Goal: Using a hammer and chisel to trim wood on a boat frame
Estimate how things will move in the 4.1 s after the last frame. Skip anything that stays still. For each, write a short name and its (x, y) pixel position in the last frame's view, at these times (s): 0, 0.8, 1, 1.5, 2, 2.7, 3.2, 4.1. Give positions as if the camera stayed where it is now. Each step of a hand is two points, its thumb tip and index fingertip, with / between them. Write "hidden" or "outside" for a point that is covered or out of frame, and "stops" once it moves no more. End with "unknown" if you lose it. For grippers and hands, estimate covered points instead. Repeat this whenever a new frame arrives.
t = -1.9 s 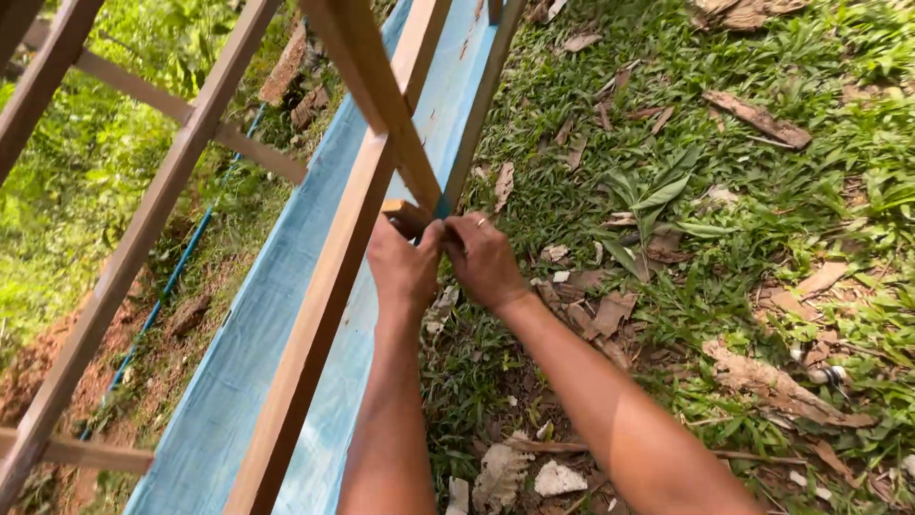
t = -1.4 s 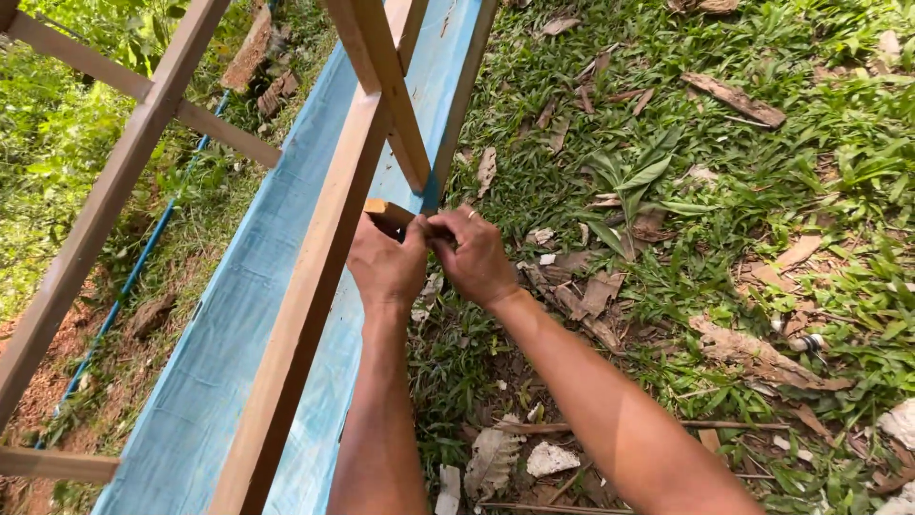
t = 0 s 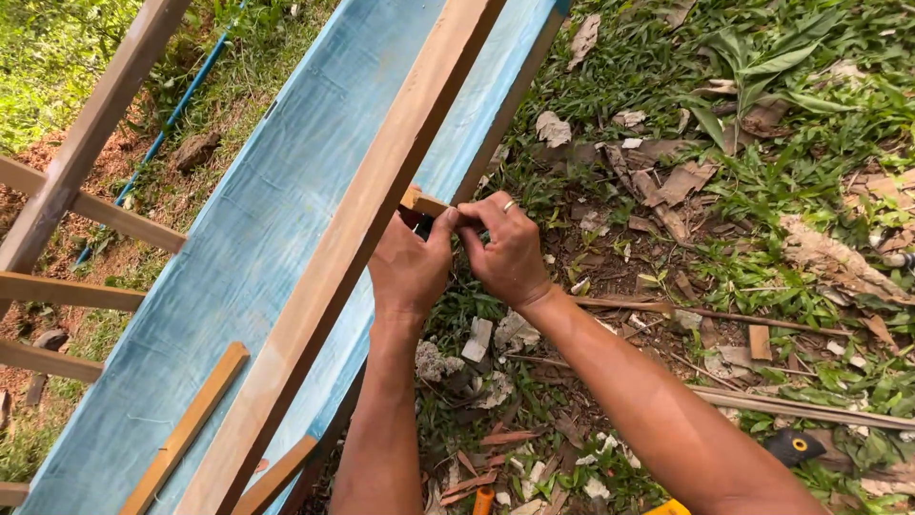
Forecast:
small wooden marking gauge with a nail: (422, 203) (464, 113) (417, 210) (384, 272) (447, 231) (405, 301) (369, 356) (342, 392)
left hand: (456, 210)/(420, 204) (501, 127)/(470, 121) (462, 216)/(423, 199) (425, 275)/(401, 263) (450, 254)/(425, 228) (408, 315)/(384, 302) (382, 371)/(355, 350) (356, 415)/(329, 400)
right hand: (458, 222)/(457, 211) (500, 150)/(501, 132) (462, 229)/(458, 222) (431, 287)/(424, 280) (456, 235)/(455, 227) (416, 303)/(416, 301) (392, 354)/(388, 352) (363, 386)/(374, 394)

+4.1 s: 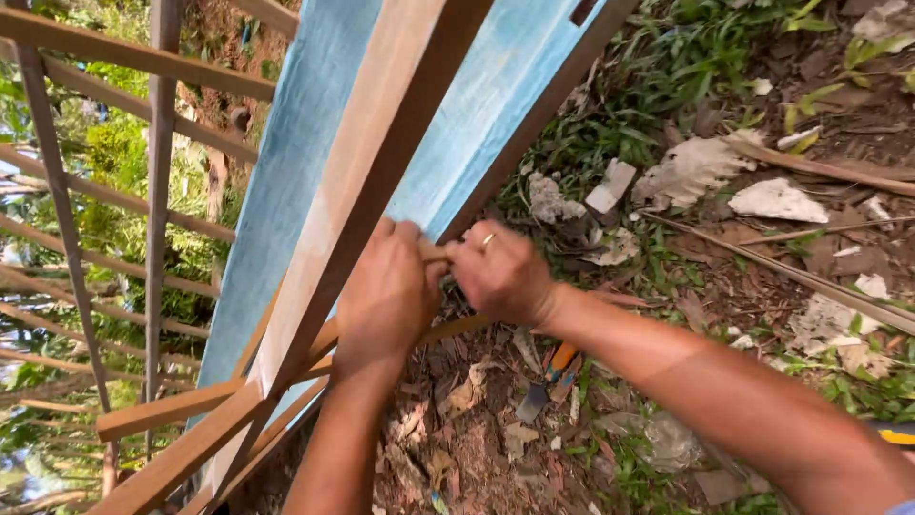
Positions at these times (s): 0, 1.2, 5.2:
small wooden marking gauge with a nail: (429, 252) hidden (434, 140)
chisel with orange handle: (549, 378) (549, 378) (877, 292)
left hand: (442, 276)/(416, 256) (468, 232)/(455, 234) outside/(886, 283)
right hand: (449, 252)/(461, 260) (477, 244)/(483, 243) unknown

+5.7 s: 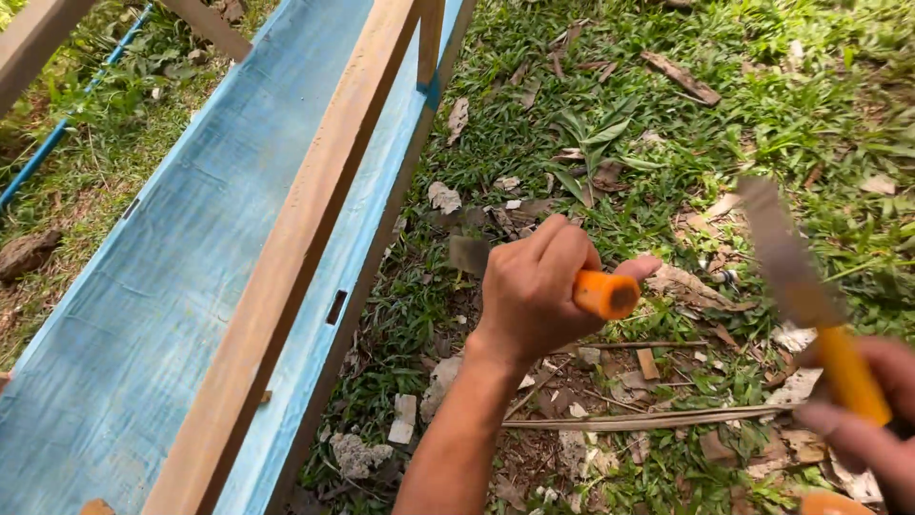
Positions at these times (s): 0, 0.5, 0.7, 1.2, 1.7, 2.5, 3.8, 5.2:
chisel with orange handle: (546, 278) (475, 292) (505, 279) (560, 161) (554, 130) (544, 137) (547, 143) (534, 162)
claw hammer with yellow and black handle: (846, 369) (744, 204) (704, 139) (842, 106) (766, 195) (835, 223) (803, 193) (697, 224)
left hand: (653, 271)/(582, 281) (540, 283)/(523, 267) (570, 223)/(549, 254) (637, 171)/(632, 171) (627, 133)/(616, 131) (599, 155)/(606, 143) (598, 141)/(592, 151) (583, 167)/(579, 171)

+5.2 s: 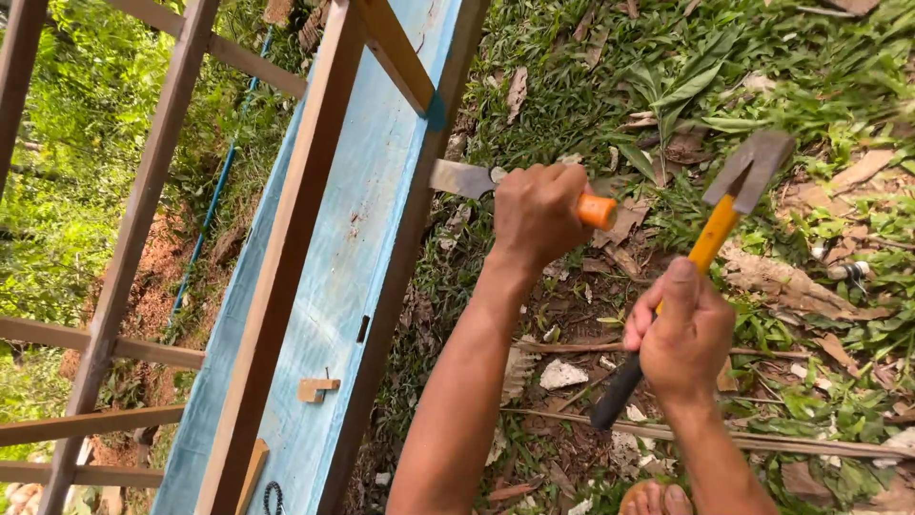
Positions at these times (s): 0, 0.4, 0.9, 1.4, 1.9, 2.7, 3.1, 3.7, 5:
chisel with orange handle: (522, 193) (523, 193) (520, 212) (518, 209) (517, 207) (499, 242) (499, 232) (501, 238) (500, 265)
claw hammer with yellow and black handle: (689, 272) (788, 269) (599, 320) (745, 345) (674, 298) (648, 315) (596, 333) (594, 351) (594, 370)
left hand: (579, 191)/(574, 197) (586, 182)/(575, 193) (577, 196)/(563, 221) (574, 199)/(563, 219) (583, 195)/(572, 200) (557, 232)/(546, 248) (558, 225)/(548, 230) (560, 215)/(548, 238) (563, 269)/(548, 272)
right hand: (687, 259)/(644, 303) (809, 246)/(737, 284) (588, 315)/(576, 344) (765, 361)/(716, 338) (676, 303)/(631, 331) (657, 329)/(624, 358) (613, 342)/(601, 378) (574, 345)/(567, 372) (571, 369)/(570, 396)

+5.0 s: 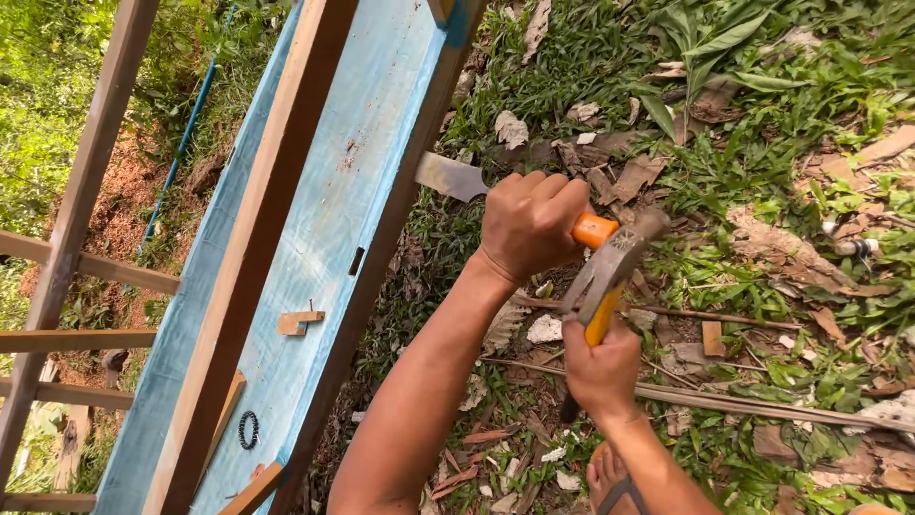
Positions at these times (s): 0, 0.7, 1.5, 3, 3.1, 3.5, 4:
chisel with orange handle: (515, 202) (513, 193) (508, 207) (526, 195) (529, 186) (521, 194) (520, 205)
claw hammer with yellow and black handle: (598, 322) (663, 290) (598, 313) (610, 357) (616, 347) (670, 385) (735, 359)
left hand: (583, 211)/(567, 213) (571, 196)/(562, 212) (573, 215)/(562, 202) (606, 201)/(583, 204) (604, 184)/(583, 198) (588, 196)/(573, 206) (584, 210)/(576, 214)
right hand: (574, 320)/(570, 346) (639, 301)/(629, 324) (578, 291)/(588, 299) (574, 377)/(581, 356) (581, 359)/(589, 345) (619, 375)/(635, 388) (672, 365)/(682, 388)

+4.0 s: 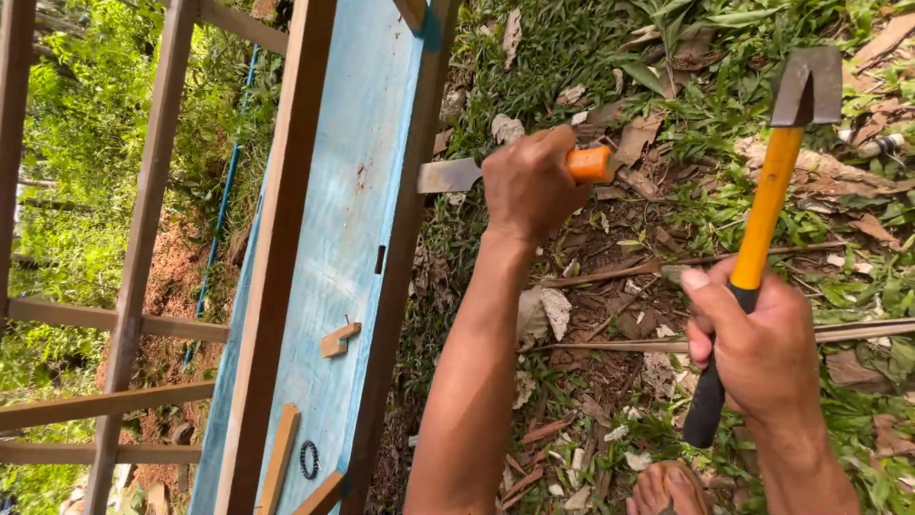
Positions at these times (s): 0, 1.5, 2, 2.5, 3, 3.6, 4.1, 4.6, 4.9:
chisel with orange handle: (515, 170) (514, 166) (508, 211) (504, 213) (508, 209) (499, 235) (496, 238) (497, 238) (500, 224)
claw hammer with yellow and black handle: (752, 255) (668, 289) (822, 376) (878, 334) (658, 316) (768, 324) (747, 305) (630, 345) (691, 292)
left hand: (576, 161)/(568, 165) (570, 145)/(560, 158) (565, 203)/(554, 212) (562, 205)/(549, 217) (561, 191)/(554, 199) (555, 223)/(547, 237) (548, 225)/(538, 239) (551, 211)/(541, 228) (559, 217)/(547, 223)
right hand: (691, 278)/(708, 299) (620, 319)/(633, 332) (735, 319)/(750, 346) (806, 309)/(810, 314) (618, 339)/(626, 358) (667, 328)/(684, 355) (692, 324)/(692, 354) (602, 359)/(608, 377) (625, 320)/(645, 352)

